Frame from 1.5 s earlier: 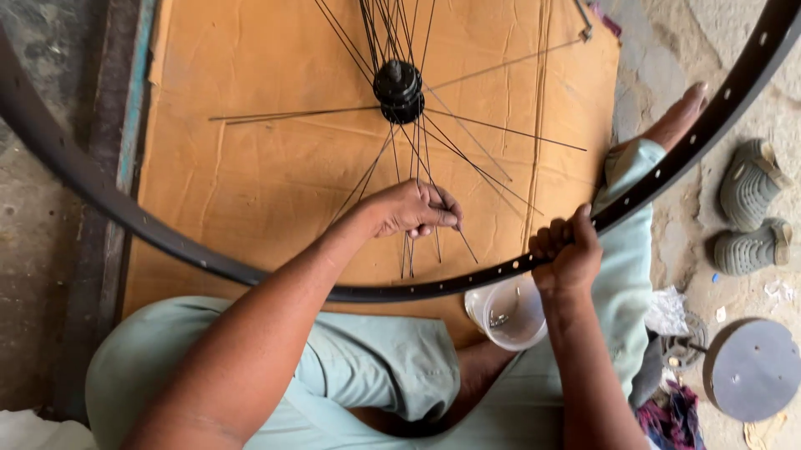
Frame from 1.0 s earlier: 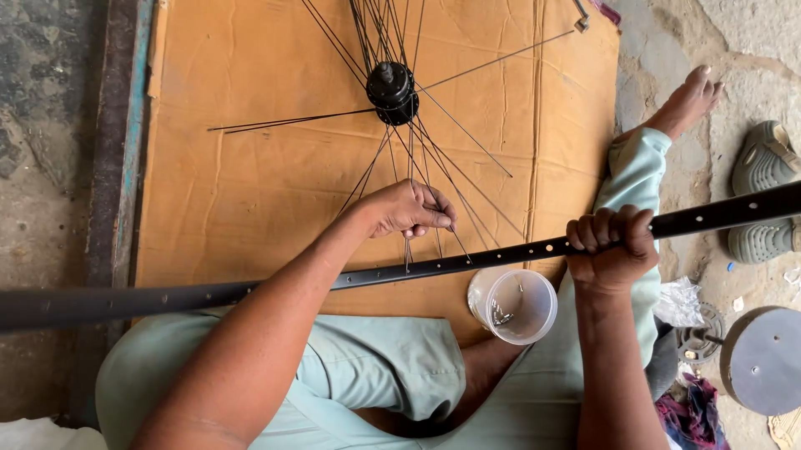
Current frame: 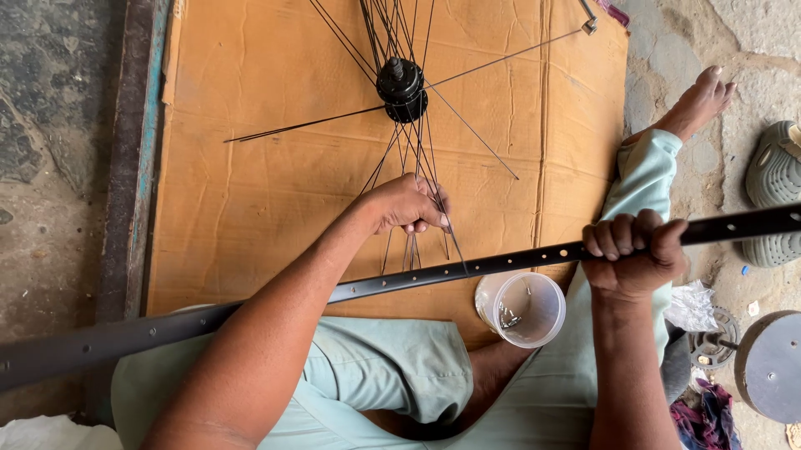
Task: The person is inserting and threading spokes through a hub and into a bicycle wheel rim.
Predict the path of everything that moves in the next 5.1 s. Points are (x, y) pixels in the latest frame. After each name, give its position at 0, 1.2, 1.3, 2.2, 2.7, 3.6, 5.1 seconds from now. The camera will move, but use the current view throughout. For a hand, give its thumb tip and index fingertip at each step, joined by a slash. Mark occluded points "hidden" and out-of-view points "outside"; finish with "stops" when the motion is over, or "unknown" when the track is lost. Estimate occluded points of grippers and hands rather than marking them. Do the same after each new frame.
black bicycle rim: (419, 276) (419, 279) (418, 281) (395, 260) (409, 261) (411, 283) (409, 266)
black wheel hub with spokes: (402, 90) (406, 80) (410, 79) (408, 75) (405, 73) (405, 77) (413, 76)
left hand: (446, 223)/(447, 214) (449, 208)/(466, 159) (448, 209)/(470, 164) (459, 196)/(457, 191) (456, 195)/(454, 191) (443, 203)/(440, 196) (439, 207)/(437, 203)
right hand: (692, 225)/(644, 253) (679, 217)/(636, 248) (679, 217)/(636, 248) (782, 232)/(749, 266) (624, 208)/(593, 239) (792, 230)/(723, 268) outside/(737, 254)

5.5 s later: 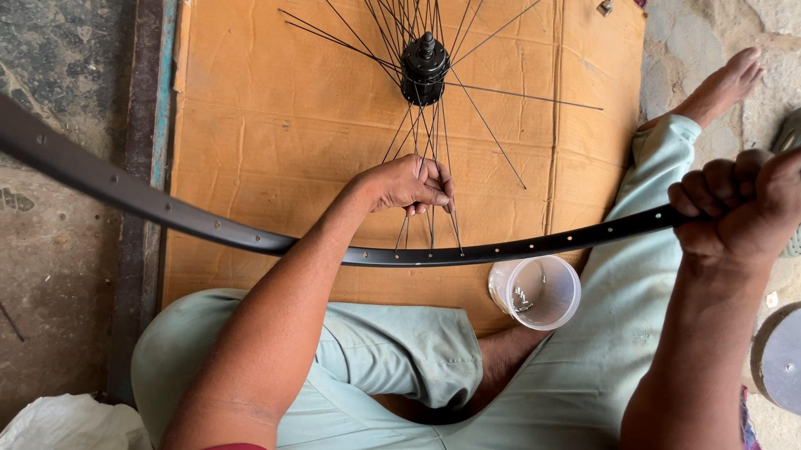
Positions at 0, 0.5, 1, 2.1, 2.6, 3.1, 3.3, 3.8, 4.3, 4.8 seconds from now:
black bicycle rim: (413, 257) (404, 253) (415, 254) (420, 89) (413, 66) (392, 71) (400, 69) (401, 60) stops
black wheel hub with spokes: (424, 70) (421, 72) (432, 72) (411, 83) (414, 82) (417, 75) (418, 78) (423, 72) stops
silver spoke nipple: hidden hidden hidden hidden hidden hidden hidden (540, 241) (532, 227) (530, 228)
left hand: (449, 199)/(446, 195) (447, 200)/(445, 197) (454, 202)/(451, 198) (452, 202)/(455, 200) (459, 187)/(466, 201) (467, 171)/(476, 185) (466, 169)/(476, 182) (476, 164)/(487, 180) stops
right hand: outside/(751, 208) (754, 139)/(722, 182) (763, 140)/(720, 181) (597, 83)/(576, 102) (585, 106)/(572, 107) (521, 287)/(517, 268) (510, 286)/(500, 279) (550, 242)/(546, 234) (541, 231)/(540, 226) (536, 230)/(534, 227)

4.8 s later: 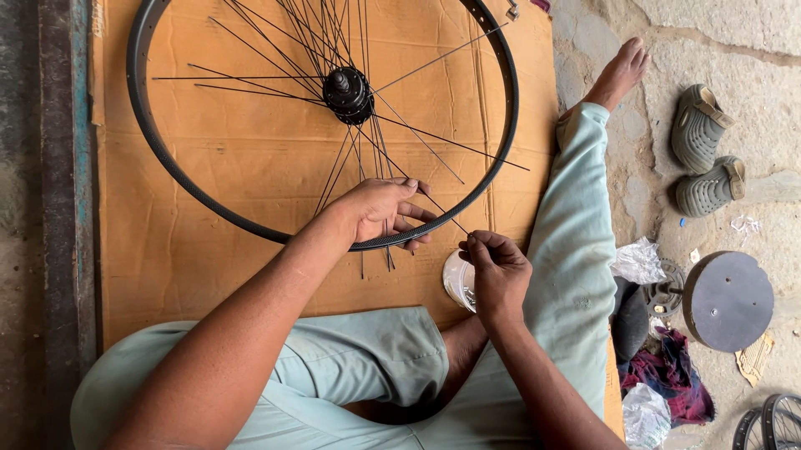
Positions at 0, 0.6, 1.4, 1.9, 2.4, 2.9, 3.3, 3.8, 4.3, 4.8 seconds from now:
right hand: (476, 238)/(474, 235) (483, 224)/(472, 224) (479, 275)/(479, 268) (463, 289)/(470, 282) (471, 296)/(477, 285) (394, 269)/(396, 263) (400, 268)/(400, 260) (404, 260)/(393, 260) (409, 247)/(388, 263) (390, 269)/(383, 262)

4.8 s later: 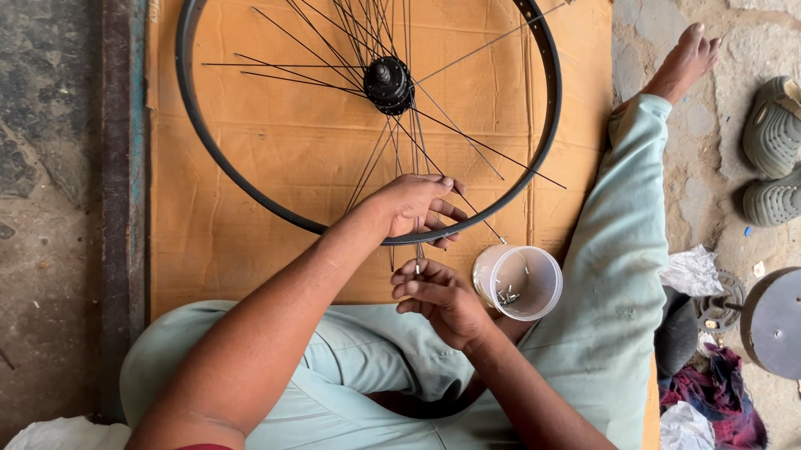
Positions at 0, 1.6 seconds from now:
black wheel hub with spokes: (389, 85) (366, 85)
left hand: (450, 179)/(461, 192) (410, 186)/(418, 201)
right hand: (414, 278)/(407, 270) (491, 251)/(500, 233)

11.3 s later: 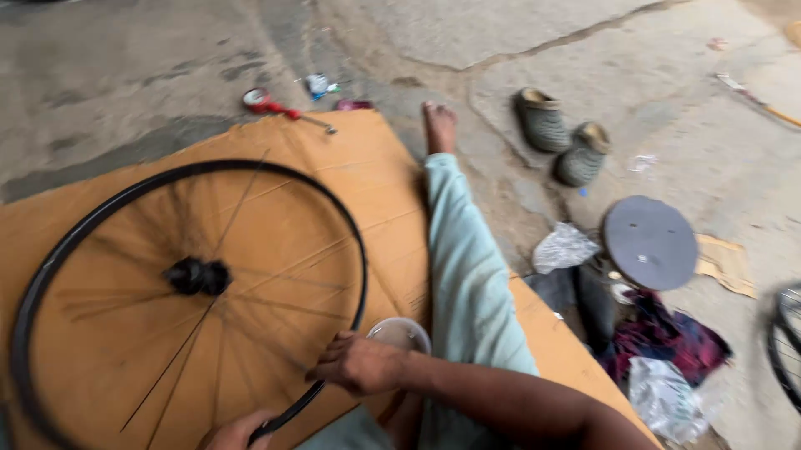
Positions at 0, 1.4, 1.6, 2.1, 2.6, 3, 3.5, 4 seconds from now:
black bicycle rim: (190, 312) (236, 281) stops
black wheel hub with spokes: (199, 276) (243, 262) (244, 261) (254, 256) (232, 263) (244, 258) (241, 257) (232, 260)
right hand: (335, 385)/(309, 381) (246, 294)/(224, 259) (276, 254)/(265, 225) (274, 269)/(259, 262) (306, 282)/(298, 290) (315, 280)/(313, 272) (306, 259)/(307, 251) (307, 283)/(310, 283)

